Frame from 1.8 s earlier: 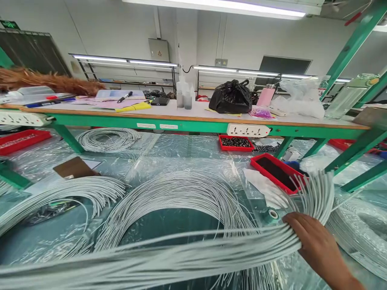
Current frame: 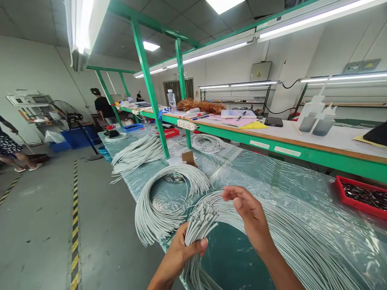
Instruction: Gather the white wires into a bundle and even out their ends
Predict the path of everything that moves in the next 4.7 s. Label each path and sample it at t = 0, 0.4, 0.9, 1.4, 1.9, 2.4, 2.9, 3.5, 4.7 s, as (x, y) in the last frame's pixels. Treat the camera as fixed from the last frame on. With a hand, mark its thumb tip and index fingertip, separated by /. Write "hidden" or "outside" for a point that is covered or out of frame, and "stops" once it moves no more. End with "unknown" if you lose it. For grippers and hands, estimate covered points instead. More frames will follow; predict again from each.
bundle of white wires: (197, 234) (195, 240) (192, 243) (192, 245) (195, 243) (195, 241) (191, 242) (197, 241) (201, 239)
left hand: (209, 241)/(204, 240) (208, 254)/(207, 252) (202, 256)/(204, 257) (203, 257)/(201, 259) (208, 255)/(206, 236) (205, 248)/(207, 241) (206, 253)/(204, 249) (212, 257)/(209, 253) (214, 252)/(211, 254)
right hand: (229, 208)/(217, 199) (215, 233)/(215, 249) (210, 241)/(210, 245) (225, 232)/(219, 236) (230, 238)/(211, 220) (215, 221)/(201, 217) (209, 237)/(207, 237) (212, 235)/(210, 243) (216, 232)/(217, 239)

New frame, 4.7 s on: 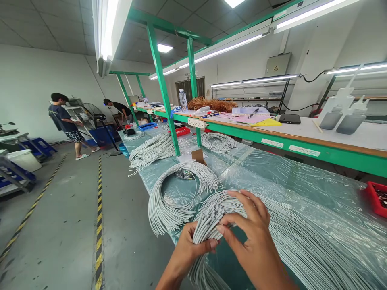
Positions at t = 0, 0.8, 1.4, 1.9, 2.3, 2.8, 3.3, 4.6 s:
bundle of white wires: (207, 229) (208, 229) (213, 231) (216, 240) (214, 239) (220, 241) (214, 233) (217, 234)
left hand: (219, 242)/(216, 244) (218, 242)/(215, 239) (225, 247)/(216, 250) (226, 266)/(228, 234) (221, 264)/(227, 243) (218, 260)/(229, 260) (225, 249)/(226, 251) (227, 252)/(222, 250)
right hand: (221, 223)/(222, 230) (227, 220)/(229, 227) (226, 237)/(228, 189) (210, 240)/(199, 242) (213, 235)/(202, 219) (227, 230)/(217, 216) (225, 222)/(224, 225) (228, 229)/(229, 235)

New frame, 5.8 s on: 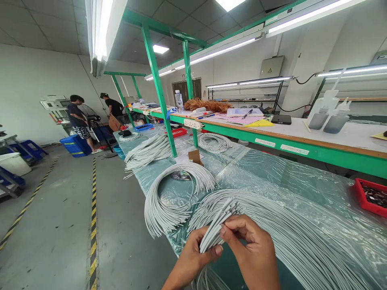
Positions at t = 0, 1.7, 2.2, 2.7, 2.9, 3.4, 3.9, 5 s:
bundle of white wires: (215, 232) (195, 209) (208, 217) (217, 227) (222, 227) (223, 221) (222, 225) (226, 225)
left hand: (223, 247)/(223, 245) (210, 210)/(203, 208) (222, 235)/(229, 214) (226, 239)/(222, 231) (228, 241)/(226, 234) (228, 230)/(225, 229) (231, 248)/(225, 229) (228, 246)/(223, 237)

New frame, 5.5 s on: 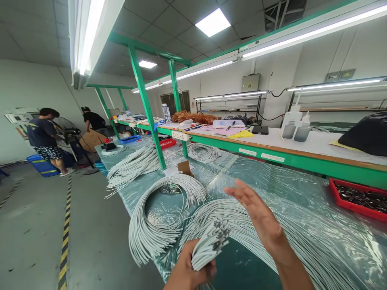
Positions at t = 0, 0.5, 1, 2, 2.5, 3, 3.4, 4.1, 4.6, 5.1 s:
bundle of white wires: (209, 248) (208, 248) (206, 243) (207, 245) (207, 244) (210, 247) (213, 260) (214, 244) (214, 244) (207, 241)
left hand: (215, 269)/(209, 258) (215, 247)/(212, 231) (211, 261)/(210, 266) (217, 266)/(214, 262) (211, 257)/(205, 257) (216, 262)/(211, 261) (223, 280)/(216, 264) (212, 252)/(211, 233) (216, 257)/(220, 246) (216, 261)/(213, 252)
right hand: (264, 240)/(225, 191) (204, 223)/(198, 225) (207, 257)/(194, 238) (215, 232)/(209, 216) (221, 239)/(217, 220) (239, 221)/(229, 209) (227, 277)/(203, 222) (215, 249)/(204, 239) (217, 238)/(206, 231) (215, 235)/(212, 239)

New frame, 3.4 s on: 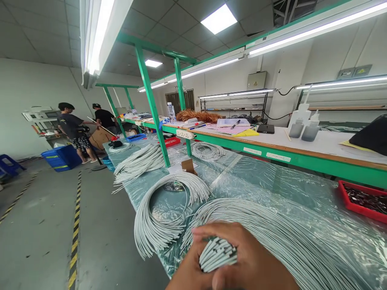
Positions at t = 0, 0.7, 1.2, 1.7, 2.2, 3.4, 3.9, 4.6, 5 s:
bundle of white wires: (216, 255) (217, 240) (217, 240) (211, 237) (210, 239) (214, 244) (210, 242) (212, 242) (215, 242)
left hand: (226, 274)/(219, 259) (216, 247)/(214, 229) (220, 252)/(223, 243) (219, 256)/(216, 247) (218, 255)/(217, 245) (222, 261)/(218, 250) (219, 256)/(220, 246) (224, 256)/(223, 251) (226, 257)/(224, 253)
right hand: (230, 269)/(207, 217) (218, 244)/(207, 235) (221, 234)/(209, 227) (218, 231)/(215, 235) (230, 229)/(227, 230) (232, 228)/(234, 231) (227, 233)/(224, 233) (224, 235)/(224, 233) (228, 234)/(231, 239)

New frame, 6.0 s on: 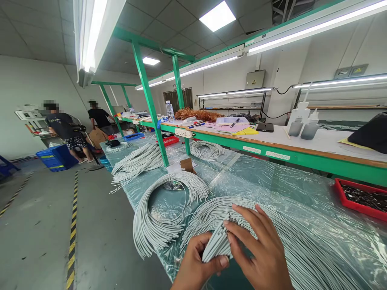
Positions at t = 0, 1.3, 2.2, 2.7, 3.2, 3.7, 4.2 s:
bundle of white wires: (216, 244) (223, 247) (226, 249) (225, 244) stops
left hand: (230, 255)/(224, 255) (234, 266)/(227, 261) (236, 265)/(226, 262) (235, 258)/(225, 257) stops
right hand: (236, 231)/(225, 226) (231, 233)/(232, 238) (237, 238)/(233, 243) (238, 233)/(237, 234) (236, 238)/(231, 236) (236, 241)/(227, 237) (238, 243)/(231, 244)

